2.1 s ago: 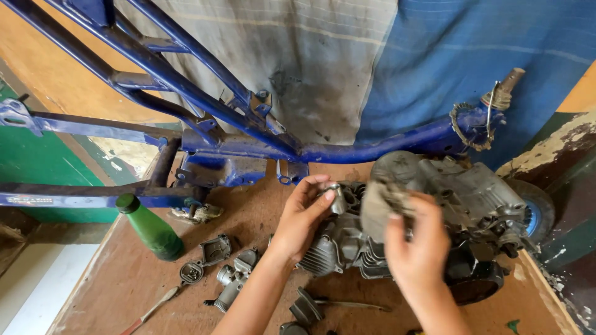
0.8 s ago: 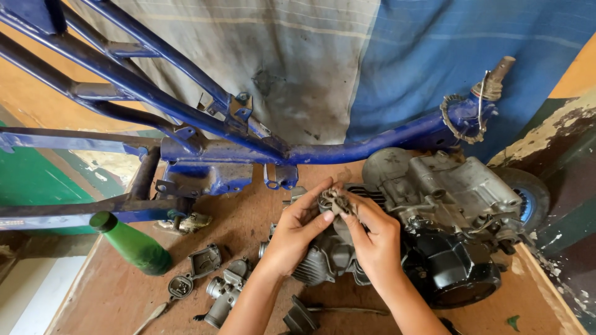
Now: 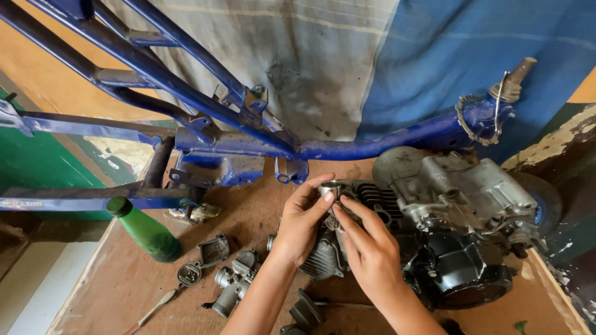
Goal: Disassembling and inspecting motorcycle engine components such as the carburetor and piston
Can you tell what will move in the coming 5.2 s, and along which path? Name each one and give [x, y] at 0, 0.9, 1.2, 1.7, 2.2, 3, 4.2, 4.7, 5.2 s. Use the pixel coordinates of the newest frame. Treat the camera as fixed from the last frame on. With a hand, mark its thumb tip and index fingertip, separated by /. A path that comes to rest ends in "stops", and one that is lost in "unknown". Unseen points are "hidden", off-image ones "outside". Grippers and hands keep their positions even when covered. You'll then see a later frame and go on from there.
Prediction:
small silver cylindrical throttle slide: [330, 191] [336, 204] [337, 202] [340, 203] [336, 193] [339, 196] [343, 207] [323, 185] [334, 194]
dirty grey-brown rag: [336, 218] [352, 218] [349, 226] [352, 223] [352, 229] [353, 216] [361, 213] [355, 216] [346, 205]
left hand: [331, 197]/[333, 177] [337, 201]/[346, 186] [331, 198]/[343, 184] [333, 198]/[345, 184] [339, 205]/[336, 176] [349, 212]/[344, 181] [353, 225]/[346, 191] [313, 179]/[326, 167] [323, 182]/[334, 184]
right hand: [343, 233]/[336, 206] [359, 213]/[347, 194] [352, 219]/[341, 203] [359, 214]/[346, 201] [356, 206]/[344, 195] [357, 200]/[349, 190] [358, 206]/[349, 187] [358, 202]/[371, 182] [347, 196]/[337, 188]

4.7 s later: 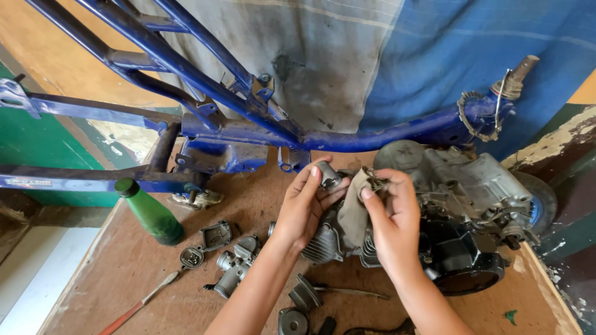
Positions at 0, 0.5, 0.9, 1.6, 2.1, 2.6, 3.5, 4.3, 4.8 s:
small silver cylindrical throttle slide: [327, 175] [337, 184] [342, 190] [343, 191] [346, 193] [336, 195] stops
dirty grey-brown rag: [358, 205] [349, 193] [353, 221] [373, 224] [375, 205] [352, 196] [360, 205] [360, 197] [351, 199]
left hand: [317, 168]/[330, 157] [327, 172]/[337, 175] [335, 178]/[345, 181] [331, 178]/[345, 180] [359, 212]/[351, 180] [343, 208]/[350, 183] [342, 211]/[346, 183] [348, 214]/[350, 186] [348, 211]/[345, 183]
right hand: [362, 192]/[375, 172] [350, 185]/[341, 177] [351, 199]/[343, 192] [371, 213]/[367, 197] [377, 188]/[373, 175] [350, 215]/[340, 197] [357, 208]/[358, 193] [364, 204]/[359, 195] [357, 191]/[350, 182]

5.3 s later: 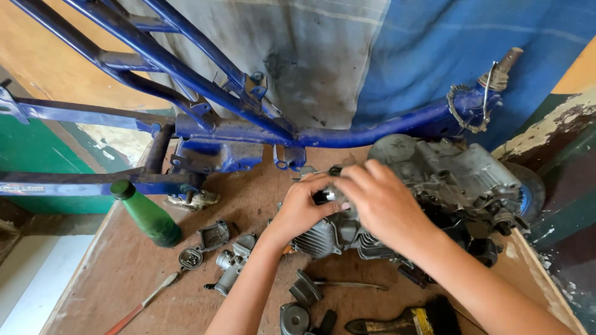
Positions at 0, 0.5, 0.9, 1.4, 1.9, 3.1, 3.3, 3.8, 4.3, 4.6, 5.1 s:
dirty grey-brown rag: [341, 191] [340, 197] [336, 193] [346, 196] [361, 193] [346, 198] [346, 195] [346, 193] [350, 188] [347, 184] [343, 176]
left hand: [340, 209]/[344, 185] [341, 206]/[343, 184] [341, 211]/[341, 185] [342, 210]/[342, 184] [344, 211]/[342, 181] [339, 209]/[338, 182] [339, 209]/[339, 183] [340, 210]/[340, 183] [343, 209]/[335, 183] [340, 205]/[334, 185] [335, 193]/[337, 180]
right hand: [357, 186]/[340, 181] [332, 216]/[329, 198] [331, 196]/[328, 191] [341, 195]/[330, 188] [347, 194]/[353, 176] [355, 202]/[353, 201] [362, 196]/[352, 204] [358, 199]/[357, 200] [347, 190]/[345, 182] [341, 185]/[342, 181] [353, 168]/[353, 161]

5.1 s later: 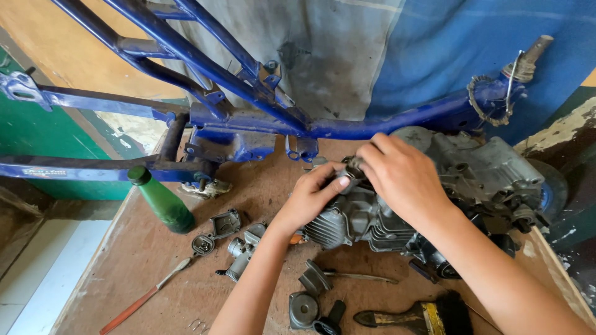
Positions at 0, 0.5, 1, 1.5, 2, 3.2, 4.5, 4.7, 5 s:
small silver cylindrical throttle slide: [346, 177] [333, 168] [342, 174] [342, 177] [346, 180] [346, 177] [341, 169] stops
dirty grey-brown rag: [357, 168] [348, 180] [368, 188] [369, 189] [370, 193] [369, 194] [359, 173] [351, 185] [343, 190]
left hand: [348, 185]/[350, 172] [326, 159]/[340, 166] [339, 166]/[345, 170] [341, 170]/[346, 178] [345, 176]/[346, 177] [345, 174]/[346, 174] [337, 159]/[340, 172] stops
right hand: [367, 161]/[367, 153] [353, 185]/[346, 179] [358, 165]/[355, 148] [356, 170]/[354, 152] [360, 173]/[356, 153] [361, 174]/[361, 149] [357, 162]/[352, 155] [339, 186]/[337, 177] [340, 189]/[336, 187]

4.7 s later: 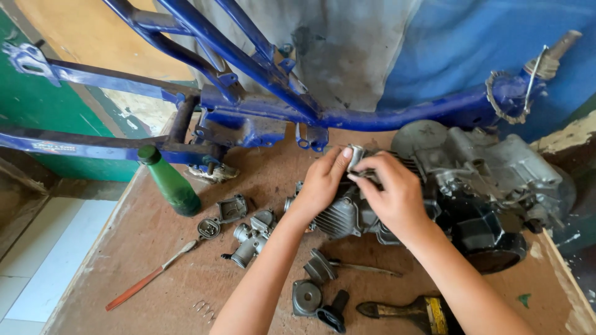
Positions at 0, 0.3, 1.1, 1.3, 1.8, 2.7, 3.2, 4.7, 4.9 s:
small silver cylindrical throttle slide: [355, 158] [354, 156] [354, 159] [356, 161] [355, 171] [361, 177] [340, 174] [297, 266] [296, 262]
dirty grey-brown rag: [365, 175] [357, 181] [354, 184] [354, 191] [365, 164] [379, 185] [403, 210] [355, 261] [357, 261]
left hand: [352, 149]/[353, 161] [351, 150]/[353, 163] [349, 155]/[353, 163] [353, 153]/[357, 159] [366, 180]/[360, 159] [370, 188]/[371, 166] [350, 191]/[345, 160] [291, 271]/[293, 252] [286, 258]/[289, 241]
right hand: [352, 176]/[352, 166] [354, 179]/[350, 177] [352, 187]/[347, 173] [355, 202]/[345, 186] [362, 173]/[361, 151] [375, 191]/[366, 165] [408, 215]/[395, 195] [362, 267]/[351, 254] [364, 266]/[352, 251]

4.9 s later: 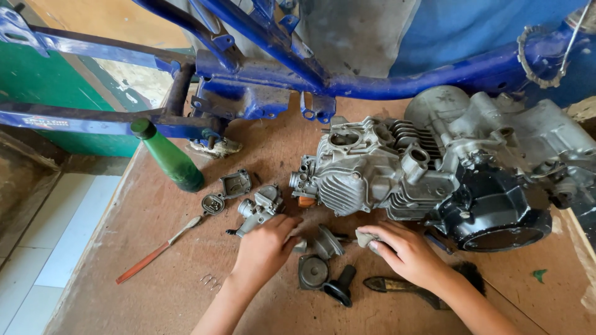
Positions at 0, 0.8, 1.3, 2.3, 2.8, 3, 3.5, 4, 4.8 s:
dirty grey-brown rag: [366, 239] [322, 246] [285, 196] [296, 201] hidden hidden hidden [280, 192] [289, 204]
grey metal carburetor body: [259, 210] [259, 210] [228, 204] [220, 200] [226, 193] [222, 190] [221, 187] [220, 189] [203, 192]
left hand: [291, 236]/[294, 219] [284, 232]/[256, 183] [276, 239]/[269, 187] [275, 237]/[265, 185] [272, 238]/[265, 186] [270, 237]/[264, 184] [269, 237]/[264, 184] [269, 236]/[264, 184] [274, 232]/[262, 183]
right hand: [374, 245]/[362, 229] [330, 252]/[319, 238] [289, 212]/[280, 206] [304, 205]/[293, 198] [302, 202]/[291, 191] [302, 217]/[291, 204] [308, 218]/[297, 208] [296, 197]/[280, 189] [289, 191]/[280, 183]

